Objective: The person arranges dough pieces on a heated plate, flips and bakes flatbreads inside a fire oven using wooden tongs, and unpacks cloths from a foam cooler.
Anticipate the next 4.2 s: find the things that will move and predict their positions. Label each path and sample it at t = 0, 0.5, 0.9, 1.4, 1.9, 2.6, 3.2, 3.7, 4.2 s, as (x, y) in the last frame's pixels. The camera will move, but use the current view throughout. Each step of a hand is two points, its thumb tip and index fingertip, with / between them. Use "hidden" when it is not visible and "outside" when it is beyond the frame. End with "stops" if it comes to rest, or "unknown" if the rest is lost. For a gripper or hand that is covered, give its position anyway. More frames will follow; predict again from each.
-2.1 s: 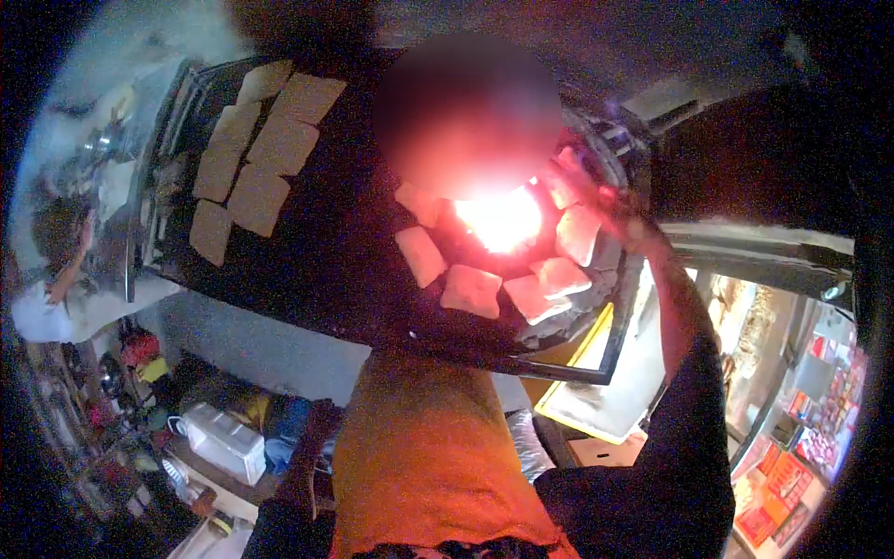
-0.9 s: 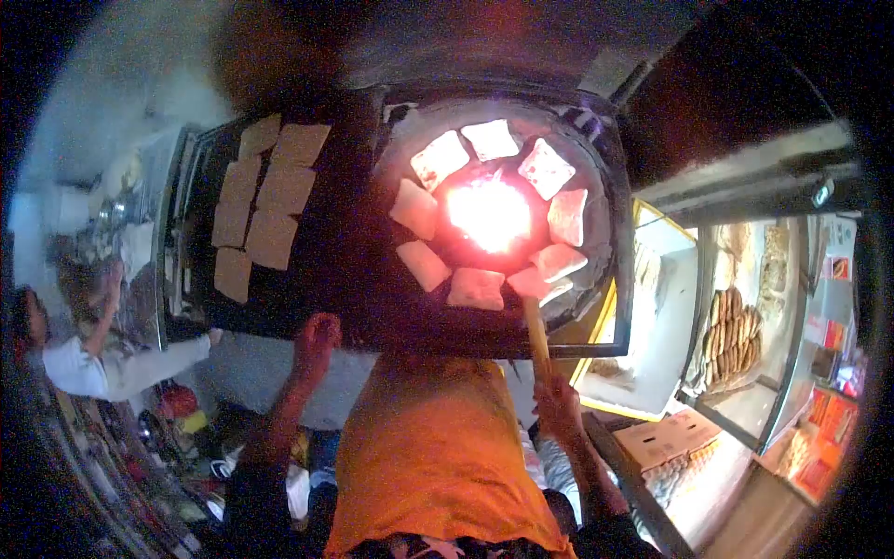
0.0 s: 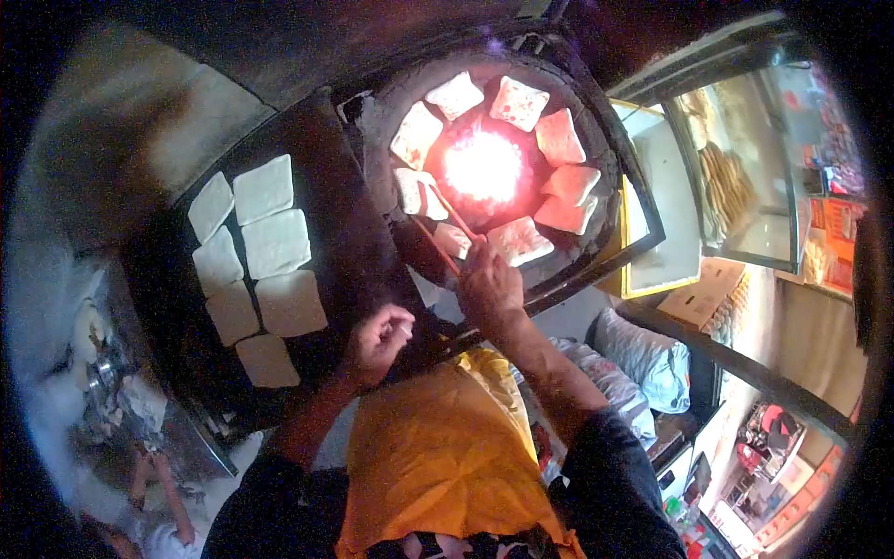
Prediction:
wooden tongs: (444, 231) (481, 276) (441, 264) (441, 225) (425, 169) (455, 265) (527, 346) (515, 408) hidden
baked square flatbread: (416, 134) (416, 134) (416, 134) (416, 134) (422, 127) (405, 156) (420, 135) stops
left hand: (406, 326)/(409, 321) (411, 363)/(412, 359) (414, 367)/(414, 360) (416, 362)/(417, 355) (378, 341)/(379, 334) (388, 150)/(384, 139) (415, 146)/(412, 145) (436, 420)/(434, 417) (344, 448)/(343, 453)
right hand: (470, 274)/(482, 240) (493, 295)/(477, 294) (454, 260)/(434, 262) (456, 267)/(475, 245) (432, 208)/(439, 193) (464, 328)/(459, 309) (529, 402)/(510, 375) (509, 449)/(506, 433) (492, 481)/(495, 471)

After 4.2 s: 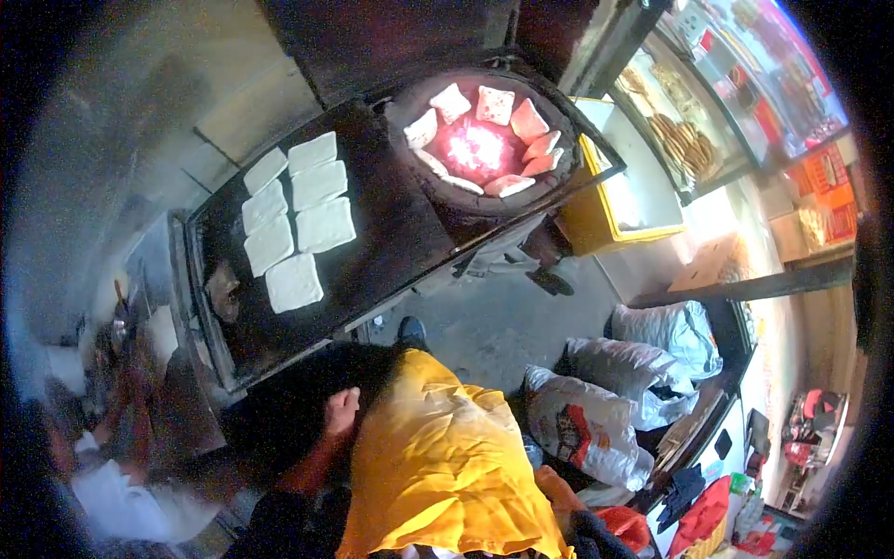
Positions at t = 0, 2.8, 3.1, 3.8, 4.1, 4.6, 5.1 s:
wooden tongs: hidden (538, 42) (655, 159) (567, 371) (581, 374) (566, 364) (590, 317)
black griddle plate: (321, 238) (321, 238) (317, 247) (336, 244) (348, 229) (465, 169) (486, 147)
brown rag: (222, 291) hidden hidden hidden hidden hidden (408, 165)
left hand: (355, 389)/(354, 402) (372, 420)/(362, 400) (218, 345)/(211, 347) (216, 277)/(219, 281) (239, 251)/(245, 256) (376, 157)/(379, 173) (415, 179)/(406, 170)
right hand: (527, 470)/(529, 461) (550, 61)/(559, 48) (670, 196)/(667, 180) (583, 397)/(574, 384) (594, 396)/(593, 391) (577, 366)/(574, 372) (583, 328)/(582, 333)

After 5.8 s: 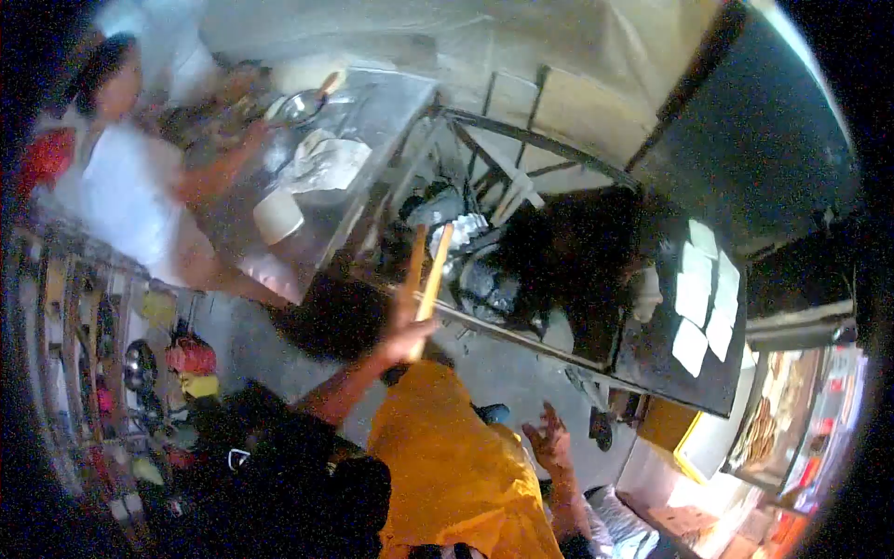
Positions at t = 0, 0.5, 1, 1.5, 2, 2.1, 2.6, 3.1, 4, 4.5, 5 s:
wooden tongs: (426, 279) (341, 253) (317, 175) (304, 186) stops
square dough piece: (691, 300) (691, 300) (691, 300) (691, 300) (691, 300) (691, 300) (684, 313) (667, 312) (667, 312) (667, 312) (676, 307)
left hand: (436, 324)/(420, 295) (351, 294)/(325, 270) (325, 210)/(304, 185) (556, 384)/(574, 360) (691, 387)/(697, 371) (690, 377)/(694, 362) (697, 311)/(697, 300) (708, 261)/(709, 248) (718, 290)/(723, 280) (708, 318)/(719, 297) (688, 315)/(695, 290)
right hand: (528, 429)/(549, 404) (530, 474)/(537, 467) (528, 491)/(530, 492) (537, 509)/(539, 509) (614, 528)/(614, 525) (631, 521)/(631, 518) (616, 497)/(617, 494) (602, 508)/(597, 510) (598, 498)/(600, 494) (591, 507)/(589, 505) (585, 528)/(581, 526)

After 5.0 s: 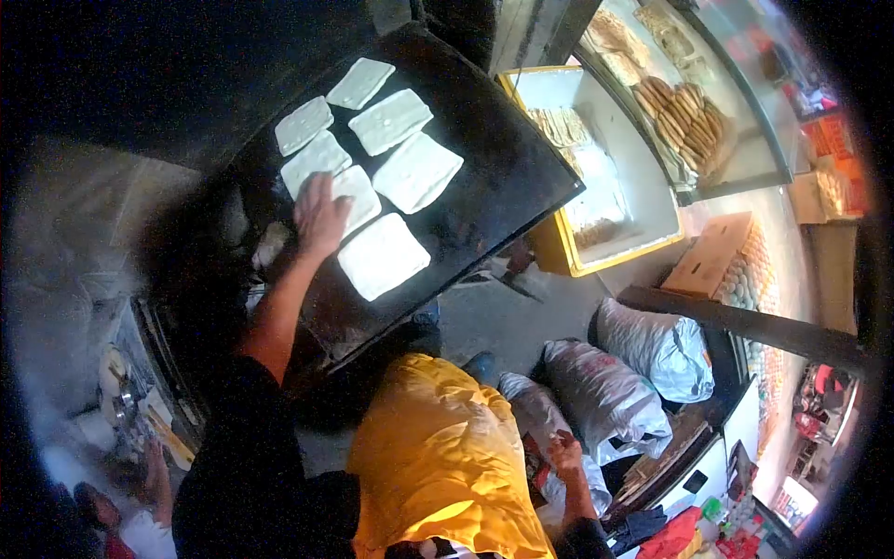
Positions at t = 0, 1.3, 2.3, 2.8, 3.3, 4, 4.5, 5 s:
square dough piece: (383, 257) (402, 238) (395, 251) (395, 251) (395, 251) (395, 251) hidden hidden
dark blue cloth: hidden hidden (638, 529) (638, 529) (638, 529) (638, 529) (647, 526) (659, 519)
left hand: (353, 198)/(330, 171) (410, 270)/(391, 212) (339, 430)/(334, 427) (349, 439)/(351, 428) (353, 438)/(350, 432) (393, 437)/(388, 432) (564, 451)/(562, 436) (680, 478)/(689, 473)
right hand: (549, 437)/(553, 429) (513, 431)/(522, 428) (510, 481)/(517, 478) (463, 499)/(467, 499) (437, 528)/(436, 530) (561, 543)/(571, 542) (632, 530)/(641, 540) (650, 527)/(645, 537)

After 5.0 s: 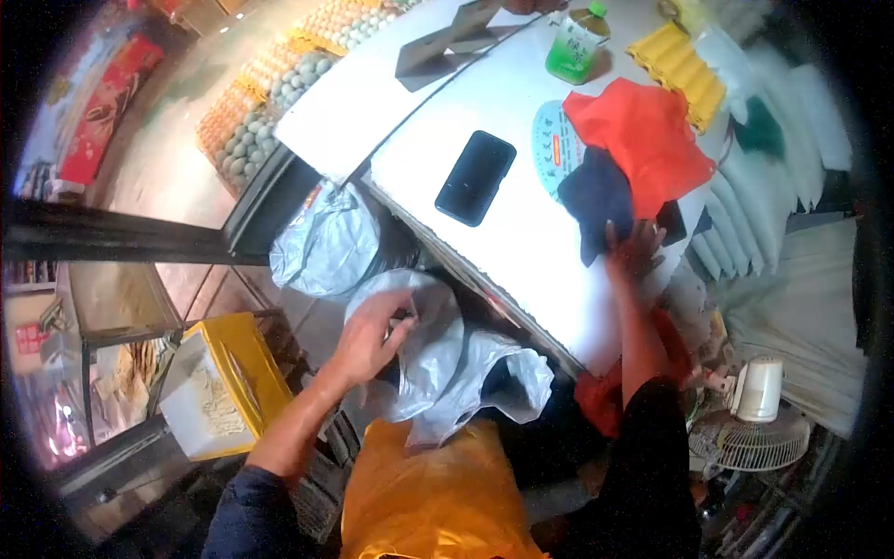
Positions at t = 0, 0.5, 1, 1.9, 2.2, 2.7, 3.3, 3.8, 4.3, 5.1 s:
black smartphone: (475, 177) (488, 169) (591, 120) (569, 117) (569, 117) (569, 117) hidden hidden hidden hidden
dark blue cloth: (596, 198) (623, 159) (622, 162) (632, 177) (632, 177) (632, 177) (632, 177) hidden hidden hidden
red cloth: (645, 137) (647, 102) stops
left hand: (407, 325)/(407, 290) (492, 199)/(478, 141) (573, 135)/(597, 94) (343, 516)/(338, 514) (376, 510)/(371, 504) (387, 471)/(388, 462) (430, 499)/(430, 496) (558, 526)/(560, 518) (616, 518)/(617, 513) (661, 516)/(662, 509)
right hand: (608, 225)/(637, 217) (634, 182)/(661, 178) (635, 180)/(666, 176) (634, 229)/(669, 211) (583, 369)/(619, 339) (518, 542)/(514, 544) outside outside outside (687, 531)/(687, 529)

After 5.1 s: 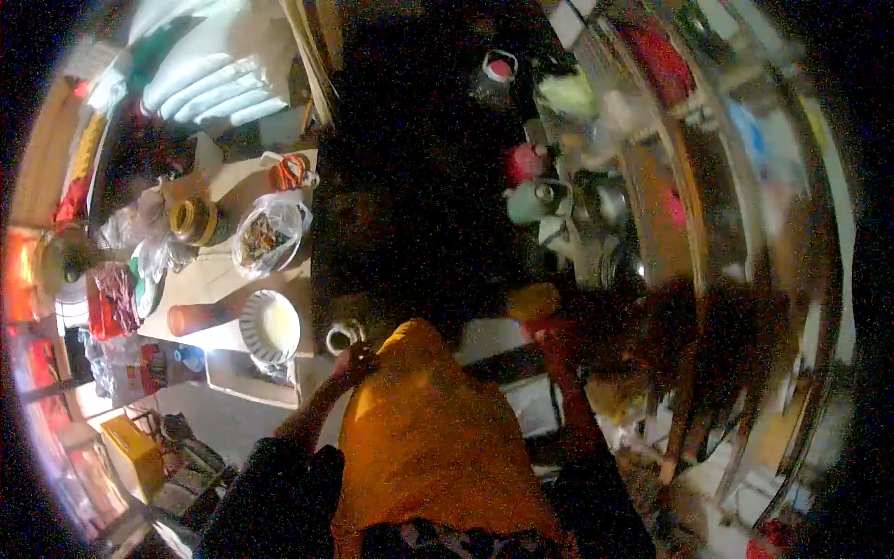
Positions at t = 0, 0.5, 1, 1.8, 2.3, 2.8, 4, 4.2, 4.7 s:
cream curtain: (316, 56) (316, 56) (316, 56) outside outside outside outside outside hidden
white foam box: hidden hidden hidden hidden hidden hidden (141, 25) (137, 54) (105, 118)
left hand: (373, 359)/(372, 346) (368, 300)/(366, 301) (413, 239)/(412, 248) (373, 212)/(377, 216) (388, 195)/(395, 204) (337, 151)/(343, 159) (211, 28)/(183, 49) (226, 65)/(218, 82) (223, 98)/(229, 117)
right hand: (549, 329)/(548, 326) (547, 274)/(548, 275) (425, 75)/(420, 68) (427, 5)/outside (398, 14)/(409, 7) outside (264, 4)/(251, 6) (255, 10)/(244, 12) (200, 45)/(185, 53)

